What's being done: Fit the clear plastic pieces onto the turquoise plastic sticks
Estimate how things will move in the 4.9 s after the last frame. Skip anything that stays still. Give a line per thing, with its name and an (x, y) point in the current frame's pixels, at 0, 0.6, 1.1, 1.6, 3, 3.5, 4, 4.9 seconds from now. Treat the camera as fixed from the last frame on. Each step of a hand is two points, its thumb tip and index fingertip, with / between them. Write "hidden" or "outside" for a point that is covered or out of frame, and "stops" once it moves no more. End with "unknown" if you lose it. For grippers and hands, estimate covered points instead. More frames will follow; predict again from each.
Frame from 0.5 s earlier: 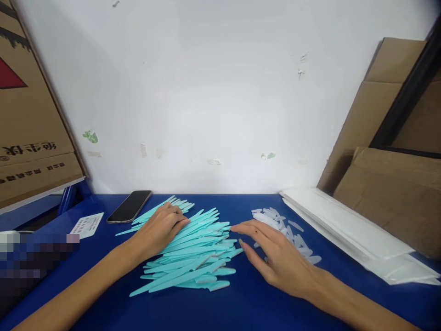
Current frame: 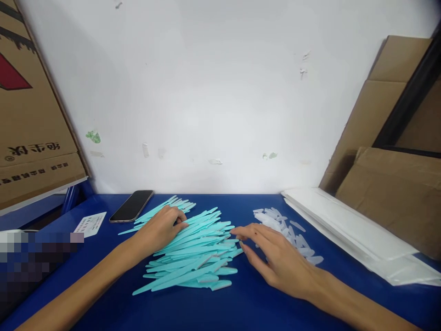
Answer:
bunch of turquoise plastic sticks: hidden (183, 229) (187, 213) (188, 214) (189, 217) (191, 220) (194, 205) (197, 212)
left hand: (190, 222)/(185, 227) (187, 229)/(179, 239) (182, 216)/(179, 220) (181, 216)/(181, 218) (191, 221)/(188, 217) (191, 223)/(186, 227) (190, 214)/(184, 218) (191, 221)/(191, 208)
right hand: (247, 248)/(231, 234) (246, 249)/(231, 242) (245, 248)/(231, 242) (247, 249)/(232, 245) (247, 249)/(234, 249) (247, 250)/(235, 251) (255, 230)/(244, 214) (258, 247)/(255, 238)

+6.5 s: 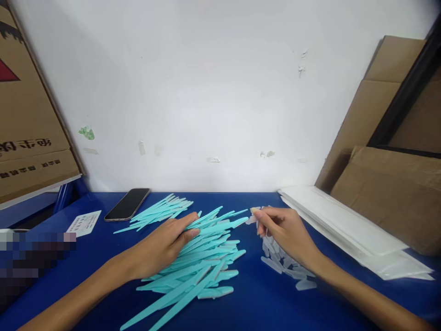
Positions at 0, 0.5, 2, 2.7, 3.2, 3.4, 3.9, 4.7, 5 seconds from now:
bunch of turquoise plastic sticks: (205, 224) (206, 224) (179, 201) (164, 195) (190, 207) (194, 209) (198, 217) (202, 226) (204, 230)
clear plastic cap: hidden hidden hidden hidden hidden (252, 224) (246, 223) (243, 238) (241, 235)
left hand: (197, 234)/(200, 215) (198, 232)/(199, 215) (174, 207)/(172, 208) (162, 199)/(159, 203) (187, 214)/(178, 223) (189, 217)/(175, 228) (191, 223)/(182, 231) (201, 231)/(188, 239) (202, 235)/(186, 243)
right hand: (253, 213)/(259, 235) (255, 212)/(258, 234) (260, 211)/(248, 223) (253, 242)/(256, 244) (251, 240)/(255, 245) (251, 223)/(248, 226) (247, 228)/(240, 211) (244, 240)/(237, 226) (244, 236)/(242, 225)

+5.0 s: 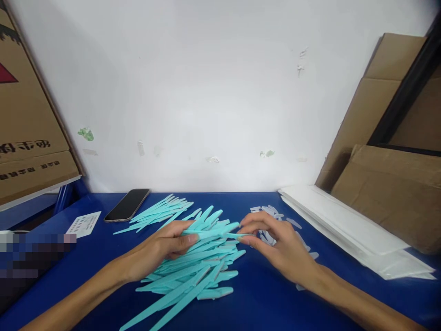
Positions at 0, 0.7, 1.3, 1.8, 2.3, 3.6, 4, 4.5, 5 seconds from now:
bunch of turquoise plastic sticks: (203, 231) (207, 231) (193, 211) (158, 204) (159, 208) hidden hidden hidden hidden
turquoise plastic stick: hidden hidden hidden hidden (144, 193) (203, 232) (202, 232) (206, 233) (209, 247)
clear plastic cap: (240, 235) (238, 237) (229, 216) hidden hidden hidden hidden hidden hidden
clear plastic cap: hidden hidden hidden hidden hidden (238, 231) (237, 235) (238, 232) (240, 249)
left hand: (201, 236)/(185, 244) (202, 236)/(188, 248) (186, 208)/(171, 223) (158, 204)/(152, 208) (157, 195)/(143, 209) (202, 235)/(195, 248) (200, 234)/(199, 244) (202, 238)/(203, 246) (201, 248)/(210, 252)
right hand: (244, 237)/(241, 225) (242, 237)/(240, 222) (242, 235)/(238, 210) (248, 224)/(239, 216) (250, 247)/(252, 243) (247, 233)/(239, 221) (248, 234)/(239, 223) (249, 232)/(241, 219) (244, 242)/(237, 236)

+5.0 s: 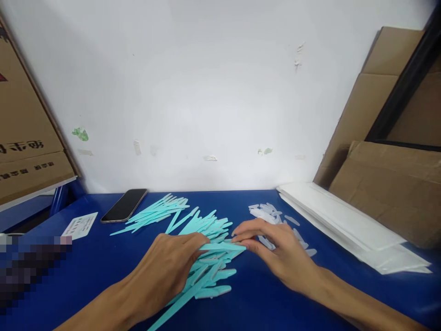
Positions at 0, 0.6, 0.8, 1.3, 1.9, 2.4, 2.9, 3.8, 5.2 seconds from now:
turquoise plastic stick: (207, 246) (159, 202) (159, 203) hidden hidden hidden hidden hidden hidden
turquoise plastic stick: hidden (177, 225) (177, 225) (184, 215) (196, 227) (187, 234) (202, 236) (180, 207) hidden
clear plastic cap: hidden hidden hidden hidden (237, 229) (235, 227) (233, 228) (199, 201) hidden
left hand: (198, 247)/(208, 251) (165, 208)/(161, 215) (165, 208)/(158, 217) (189, 217)/(186, 232) (202, 229)/(199, 250) (207, 234)/(194, 258) (209, 239)/(209, 256) (173, 212)/(186, 205) (191, 226)/(196, 224)
right hand: (242, 241)/(234, 235) (250, 222)/(240, 213) (250, 222)/(242, 221) (258, 238)/(264, 237) (245, 232)/(235, 228) (242, 228)/(237, 227) (242, 230)/(237, 228) (244, 226)/(236, 216) (256, 222)/(256, 213)

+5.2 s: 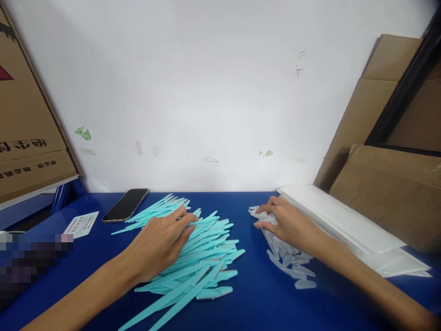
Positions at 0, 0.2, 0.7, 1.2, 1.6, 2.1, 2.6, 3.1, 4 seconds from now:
turquoise plastic stick: hidden hidden hidden hidden hidden hidden (202, 232) (207, 240) (214, 248)
clear plastic cap: hidden hidden hidden hidden (255, 213) (252, 216) (244, 229) (238, 239) (233, 252)
left hand: (192, 226)/(197, 224) (192, 227)/(197, 226) (191, 230)/(197, 228) (192, 231)/(198, 229) (193, 231)/(198, 230) (194, 232)/(200, 230) (197, 238)/(207, 230) (200, 246)/(215, 235) (204, 259)/(229, 250)
right hand: (257, 223)/(256, 214) (260, 225)/(258, 219) (256, 224)/(256, 222) (254, 216)/(253, 218) (253, 217)/(249, 214) (253, 220)/(246, 213) (245, 234)/(236, 220) (239, 245)/(235, 232) (242, 264)/(233, 264)

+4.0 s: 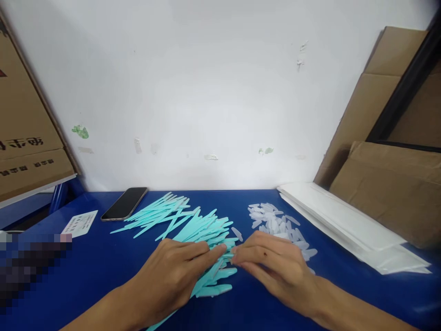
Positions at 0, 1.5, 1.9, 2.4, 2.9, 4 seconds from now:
bunch of turquoise plastic sticks: hidden hidden hidden (188, 229) (187, 223) (192, 215)
clear plastic cap: (237, 234) (237, 234) (236, 232) hidden hidden (243, 211)
left hand: (202, 257)/(227, 249) (182, 224)/(183, 228) (187, 221)/(186, 228) (195, 230)/(187, 232) (187, 226)/(182, 229) (188, 216)/(176, 234)
right hand: (240, 263)/(231, 263) (242, 238)/(231, 236) (242, 239)/(232, 239) (243, 235)/(234, 236) (244, 235)/(234, 237) (248, 220)/(237, 215)

